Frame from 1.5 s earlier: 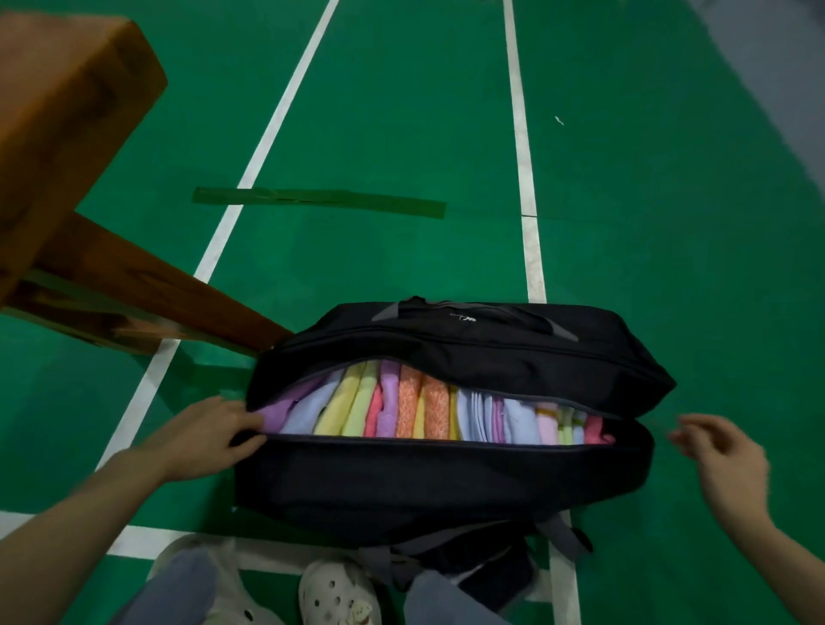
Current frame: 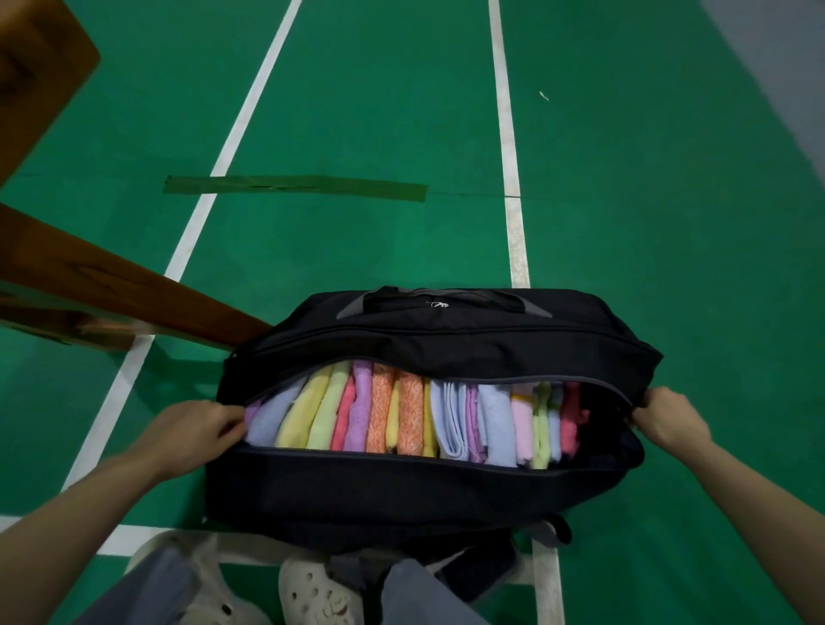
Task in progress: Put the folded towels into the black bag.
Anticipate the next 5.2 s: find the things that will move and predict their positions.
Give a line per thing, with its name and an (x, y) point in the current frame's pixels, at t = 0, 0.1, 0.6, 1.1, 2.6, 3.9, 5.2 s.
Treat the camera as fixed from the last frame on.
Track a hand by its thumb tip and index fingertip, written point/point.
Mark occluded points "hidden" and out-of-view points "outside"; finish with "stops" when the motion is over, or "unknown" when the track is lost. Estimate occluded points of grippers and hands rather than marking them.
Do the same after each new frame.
black duffel bag: (436, 415) (437, 414) (426, 416) (414, 417) (422, 415) (424, 406) (450, 400)
left hand: (249, 419)/(229, 432) (247, 423)/(228, 437) (279, 432)/(255, 442) (589, 412)/(577, 386) (600, 394)/(589, 401) (506, 402)/(502, 418) (239, 412)/(238, 418)
right hand: (638, 417)/(641, 426) (643, 418)/(643, 430) (641, 416)/(648, 447) (599, 403)/(613, 432) (610, 402)/(620, 412) (517, 404)/(514, 423) (445, 388)/(458, 423)

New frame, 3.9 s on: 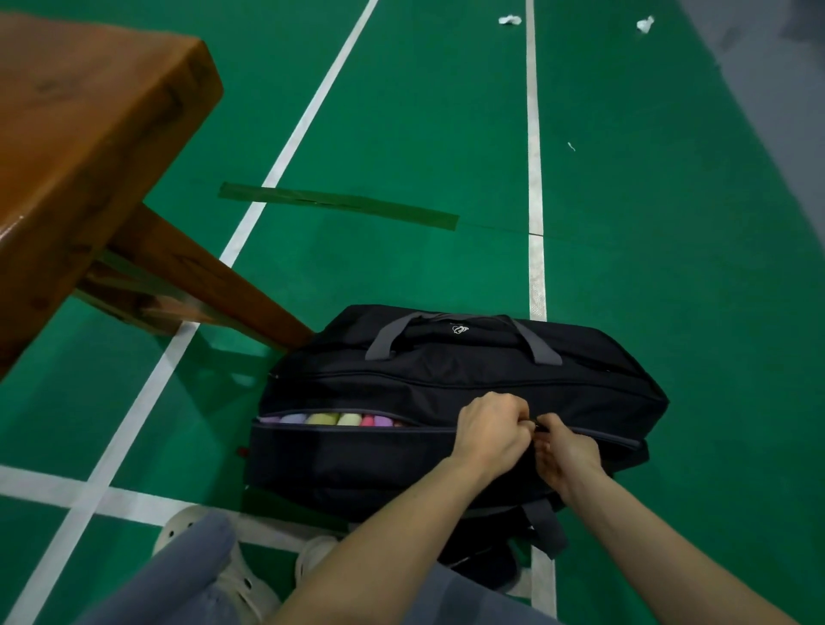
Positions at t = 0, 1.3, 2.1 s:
black duffel bag: (454, 412) (471, 412) (473, 405)
left hand: (529, 415)/(523, 429) (282, 401)/(280, 407) (270, 391)/(267, 397)
right hand: (536, 419)/(533, 435) (479, 396)/(488, 427) (316, 427)/(317, 420)

